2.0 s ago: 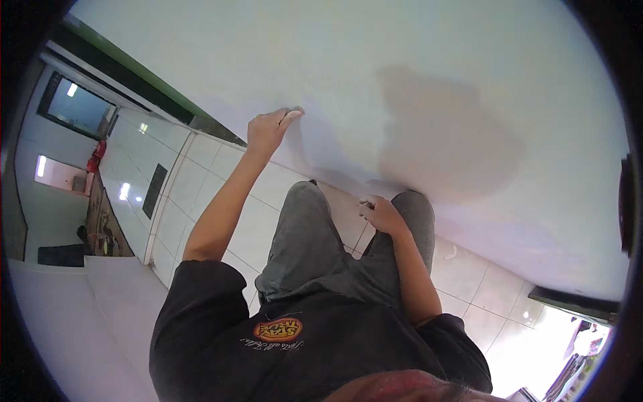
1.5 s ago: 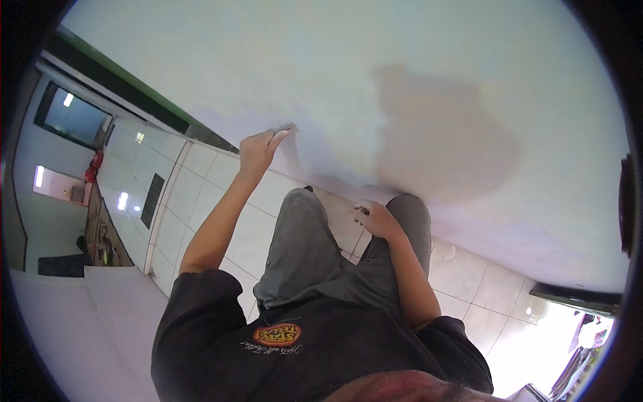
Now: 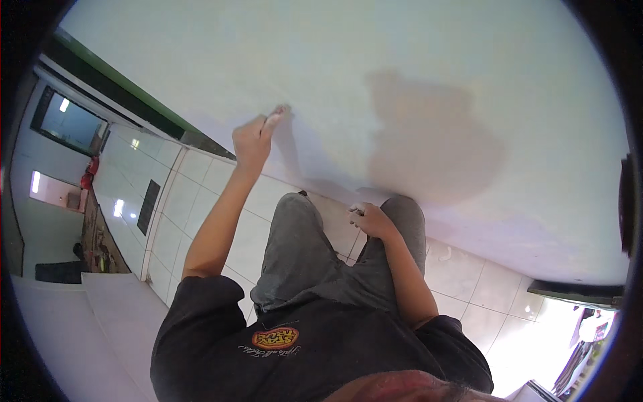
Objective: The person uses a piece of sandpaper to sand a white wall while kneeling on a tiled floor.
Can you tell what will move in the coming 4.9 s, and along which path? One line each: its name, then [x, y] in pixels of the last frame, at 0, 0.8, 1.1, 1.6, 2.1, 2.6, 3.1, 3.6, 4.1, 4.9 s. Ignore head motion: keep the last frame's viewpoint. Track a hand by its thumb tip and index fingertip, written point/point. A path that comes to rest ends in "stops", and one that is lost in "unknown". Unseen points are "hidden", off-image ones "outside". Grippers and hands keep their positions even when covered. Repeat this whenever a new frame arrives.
folded brown sandpaper piece: [280, 110] [283, 114] [284, 123] [286, 127] [288, 130] [280, 110] [284, 106] [281, 104] [284, 107] [326, 187]
left hand: [284, 116]/[272, 130] [281, 120]/[272, 129] [287, 124]/[279, 132] [287, 126]/[280, 131] [293, 131]/[284, 134] [287, 111]/[278, 122] [289, 108]/[275, 123] [288, 110]/[272, 121] [288, 113]/[281, 120] [326, 196]/[326, 184]
right hand: [348, 214]/[351, 211] [348, 213]/[350, 210] [346, 214]/[347, 212] [345, 213]/[347, 209] [346, 213]/[349, 210] [345, 214]/[348, 211] [346, 213]/[349, 211] [346, 212]/[348, 211] [344, 212]/[347, 212] [345, 203]/[343, 194]

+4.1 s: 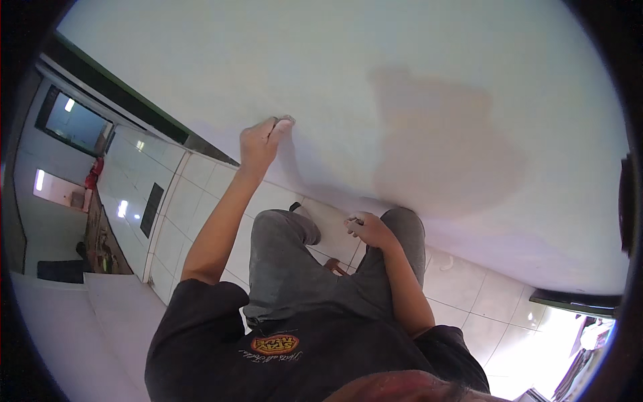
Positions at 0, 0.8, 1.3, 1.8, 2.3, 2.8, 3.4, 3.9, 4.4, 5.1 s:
folded brown sandpaper piece: [284, 119] [327, 199] [338, 210] [314, 130] [318, 101] [327, 126] [328, 129] [317, 107] [315, 127] [308, 105]
folded brown sandpaper piece: [357, 221] hidden hidden [322, 198] [314, 191] [313, 191] [313, 191] [315, 192] [317, 194] [321, 195]
left hand: [288, 126]/[282, 132] [326, 209]/[326, 196] [330, 236]/[331, 220] [327, 191]/[334, 196] [316, 190]/[322, 195] [315, 190]/[319, 195] [315, 190]/[319, 197] [317, 191]/[321, 197] [319, 192]/[323, 198] [324, 194]/[326, 200]
right hand: [345, 223]/[349, 223] [345, 216]/[343, 206] [338, 220]/[343, 200] [335, 141]/[310, 121] [347, 123]/[313, 105] [350, 135]/[322, 122] [349, 136]/[323, 121] [341, 124]/[313, 113] [337, 134]/[313, 121] [330, 123]/[309, 108]

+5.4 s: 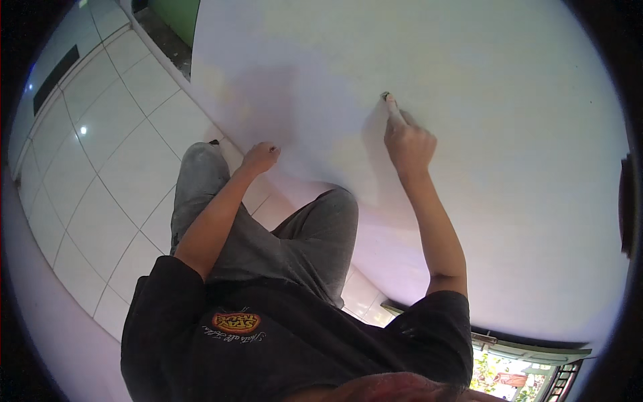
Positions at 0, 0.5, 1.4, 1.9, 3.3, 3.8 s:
folded brown sandpaper piece: [386, 97] [371, 125] [388, 91] [436, 83] [397, 97] [366, 114]
right hand: [390, 125]/[386, 101] [382, 139]/[370, 117] [404, 116]/[392, 85] [426, 120]/[422, 89] [396, 126]/[392, 99] [380, 134]/[374, 109]

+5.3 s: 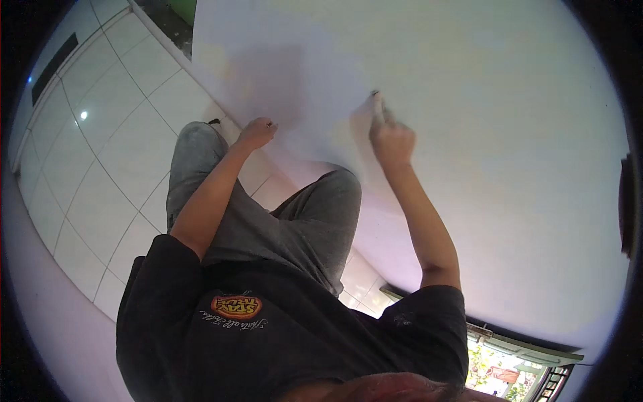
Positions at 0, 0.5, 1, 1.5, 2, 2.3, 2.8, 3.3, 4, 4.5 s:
folded brown sandpaper piece: [376, 95] [382, 84] [371, 82] [313, 152] [291, 164] [282, 158] [275, 158] [278, 158] [289, 158] [281, 157]
left hand: [275, 125]/[268, 134] [272, 126]/[266, 133] [272, 126]/[265, 132] [270, 127]/[267, 132] [284, 162]/[284, 161] [281, 163]/[279, 163] [273, 160]/[272, 162] [277, 160]/[275, 161] [291, 167]/[286, 159] [281, 160]/[274, 163]
right hand: [388, 113]/[381, 90] [391, 109]/[384, 83] [379, 108]/[373, 82] [312, 152]/[320, 141] [299, 157]/[287, 156] [290, 160]/[289, 154] [286, 161]/[308, 147] [290, 158]/[309, 145] [295, 158]/[295, 155] [295, 163]/[307, 148]

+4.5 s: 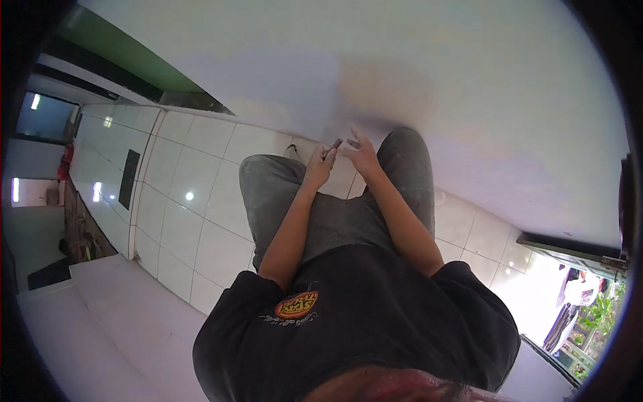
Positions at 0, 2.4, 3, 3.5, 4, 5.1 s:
folded brown sandpaper piece: [335, 147] [318, 62] [327, 72] [325, 64] [319, 56] [313, 85]
left hand: [335, 149]/[332, 155] [326, 63]/[309, 70] [329, 74]/[317, 77] [333, 69]/[315, 78] [323, 67]/[307, 74] [317, 86]/[301, 90]
right hand: [346, 145]/[352, 127] [348, 154]/[346, 150] [351, 152]/[350, 149] [350, 154]/[349, 150] [348, 155]/[347, 152] [344, 157]/[343, 154]

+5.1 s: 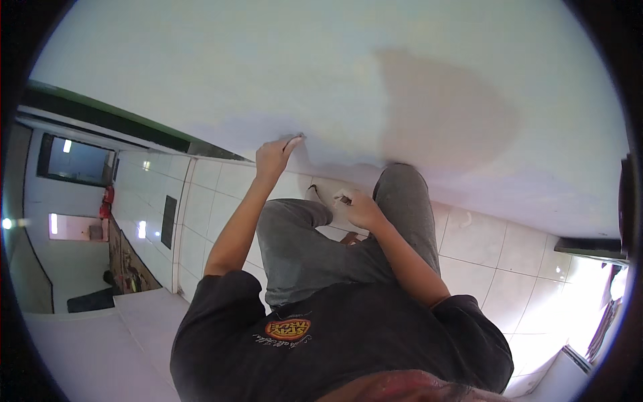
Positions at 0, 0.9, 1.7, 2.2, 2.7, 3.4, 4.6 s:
folded brown sandpaper piece: [296, 138] [301, 135] [299, 122] [295, 121] [299, 124] [301, 126] [341, 179]
folded brown sandpaper piece: [345, 200] [347, 203] [344, 206] [346, 205] [345, 206] [347, 206] [357, 190]
left hand: [299, 139]/[287, 144] [304, 134]/[296, 138] [305, 123]/[297, 126] [300, 122]/[293, 126] [303, 126]/[295, 131] [304, 128]/[298, 130] [338, 185]/[348, 186]
right hand: [336, 203]/[337, 199] [337, 206]/[338, 202] [336, 210]/[338, 205] [337, 209]/[339, 203] [335, 210]/[338, 203] [338, 209]/[341, 204] [347, 187]/[347, 189]

